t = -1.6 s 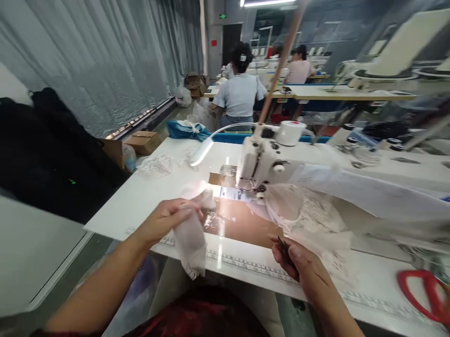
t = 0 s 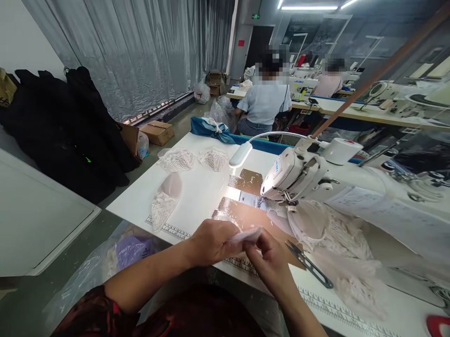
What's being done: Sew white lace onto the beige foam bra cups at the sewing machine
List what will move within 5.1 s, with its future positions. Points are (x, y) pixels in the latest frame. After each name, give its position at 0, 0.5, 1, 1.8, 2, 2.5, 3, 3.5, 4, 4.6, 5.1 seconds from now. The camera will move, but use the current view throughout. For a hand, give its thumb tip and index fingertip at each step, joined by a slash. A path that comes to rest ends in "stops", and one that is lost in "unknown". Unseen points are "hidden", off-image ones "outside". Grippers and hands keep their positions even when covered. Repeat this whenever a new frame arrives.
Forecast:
beige foam bra cup with white lace: (245, 238) (244, 281) (239, 281) (232, 281) (238, 267) (238, 252) (243, 236) (233, 249) (230, 253) (243, 256) (234, 218)
left hand: (240, 242)/(236, 248) (234, 228)/(230, 243) (183, 218)/(186, 200) (232, 285)/(244, 235) (229, 266)/(235, 261) (222, 222)/(230, 236) (234, 262)/(232, 256) (236, 251)/(238, 243) (240, 241)/(235, 241) (252, 251)/(248, 244) (238, 202)/(230, 208)
right hand: (244, 240)/(244, 240) (262, 265)/(248, 254) unknown

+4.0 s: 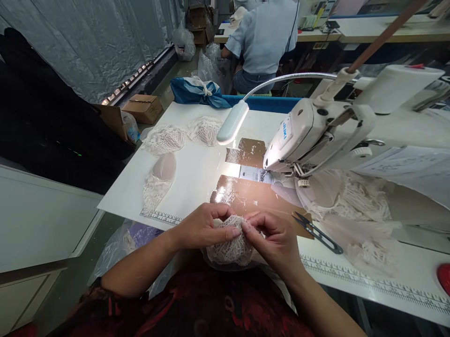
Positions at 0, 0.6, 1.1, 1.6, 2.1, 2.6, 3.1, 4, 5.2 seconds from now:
beige foam bra cup with white lace: (231, 243) (245, 248) (231, 204) (234, 184) (239, 181) (242, 173) (241, 169) (176, 176) (176, 176)
beige foam bra cup with white lace: (159, 182) (159, 182) (159, 182) (159, 182) (159, 182) (159, 182) (159, 182) (149, 189) (276, 235)
left hand: (241, 232)/(236, 229) (255, 245)/(250, 234) (235, 186)/(227, 193) (260, 199)/(253, 202) (259, 192)/(261, 188) (261, 185)/(263, 180) (258, 181)/(260, 173) (139, 180)/(141, 184) (213, 222)/(216, 190)
right hand: (243, 224)/(247, 232) (257, 229)/(259, 235) (278, 211)/(275, 209) (277, 194)/(265, 192) (273, 197)/(259, 191) (274, 195)/(260, 184) (275, 197)/(260, 185) (268, 198)/(261, 191) (282, 257)/(271, 247)

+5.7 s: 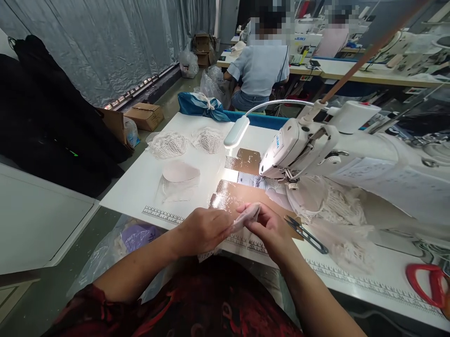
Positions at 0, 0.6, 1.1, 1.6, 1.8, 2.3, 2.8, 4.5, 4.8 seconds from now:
beige foam bra cup with white lace: (243, 220) (250, 217) (246, 240) (243, 231) (236, 224) (243, 221) (237, 235) (234, 196) (238, 182)
left hand: (230, 227)/(229, 231) (219, 209)/(215, 216) (230, 238)/(237, 215) (218, 207)/(225, 212) (214, 200)/(229, 204) (239, 247)/(243, 241) (237, 237)/(235, 232) (220, 174)/(218, 182) (248, 188)/(247, 194)
right hand: (246, 218)/(245, 215) (275, 217)/(281, 216) (245, 240)/(237, 231) (262, 221)/(257, 220) (270, 219)/(257, 226) (263, 215)/(265, 218) (240, 232)/(241, 228) (280, 211)/(276, 213) (283, 201)/(277, 201)

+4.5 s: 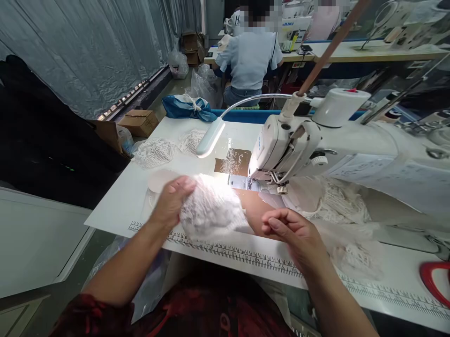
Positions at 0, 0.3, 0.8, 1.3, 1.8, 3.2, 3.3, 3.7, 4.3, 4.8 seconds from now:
beige foam bra cup with white lace: (212, 210) (224, 188) (232, 192) (232, 182) (230, 180) (230, 222) (231, 224) (238, 226) (232, 214) (233, 203)
left hand: (200, 184)/(199, 192) (237, 193)/(236, 199) (252, 205)/(251, 208) (244, 194)/(250, 190) (242, 189)/(247, 181) (224, 182)/(223, 181) (232, 199)/(235, 195) (243, 211)/(250, 197) (236, 201)/(248, 190) (245, 205)/(240, 207)
right hand: (268, 219)/(266, 220) (273, 206)/(267, 206) (259, 208)/(251, 206) (260, 203)/(247, 191) (262, 206)/(247, 193) (257, 213)/(245, 211) (258, 212)/(248, 213) (263, 207)/(250, 199) (260, 204)/(251, 196) (269, 209)/(256, 202)

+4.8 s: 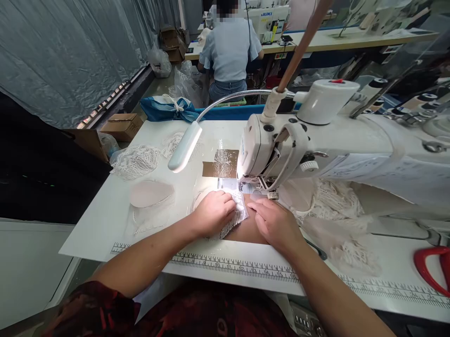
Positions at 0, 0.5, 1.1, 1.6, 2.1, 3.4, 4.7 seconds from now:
beige foam bra cup with white lace: (224, 210) (224, 210) (220, 208) (220, 208) (219, 208) (216, 196) (215, 184)
left hand: (235, 211)/(231, 213) (231, 213)/(230, 214) (230, 220)/(243, 217) (231, 221)/(242, 218) (233, 223)/(242, 220) (226, 202)/(239, 195) (227, 194)/(232, 187)
right hand: (262, 212)/(248, 206) (256, 219)/(245, 219) (258, 225)/(247, 225) (260, 221)/(250, 224) (255, 221)/(244, 221) (253, 212)/(242, 209) (255, 205)/(239, 195)

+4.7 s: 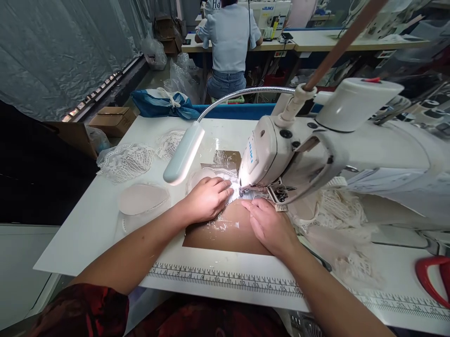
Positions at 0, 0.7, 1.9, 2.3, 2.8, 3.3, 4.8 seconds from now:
beige foam bra cup with white lace: (214, 189) (216, 210) (218, 205) (220, 200) (220, 194) stops
left hand: (227, 201)/(233, 193) (233, 214)/(239, 206) (233, 215)/(241, 205) (233, 211)/(242, 202) (234, 210)/(242, 203) (232, 206)/(239, 197) (233, 213)/(238, 205)

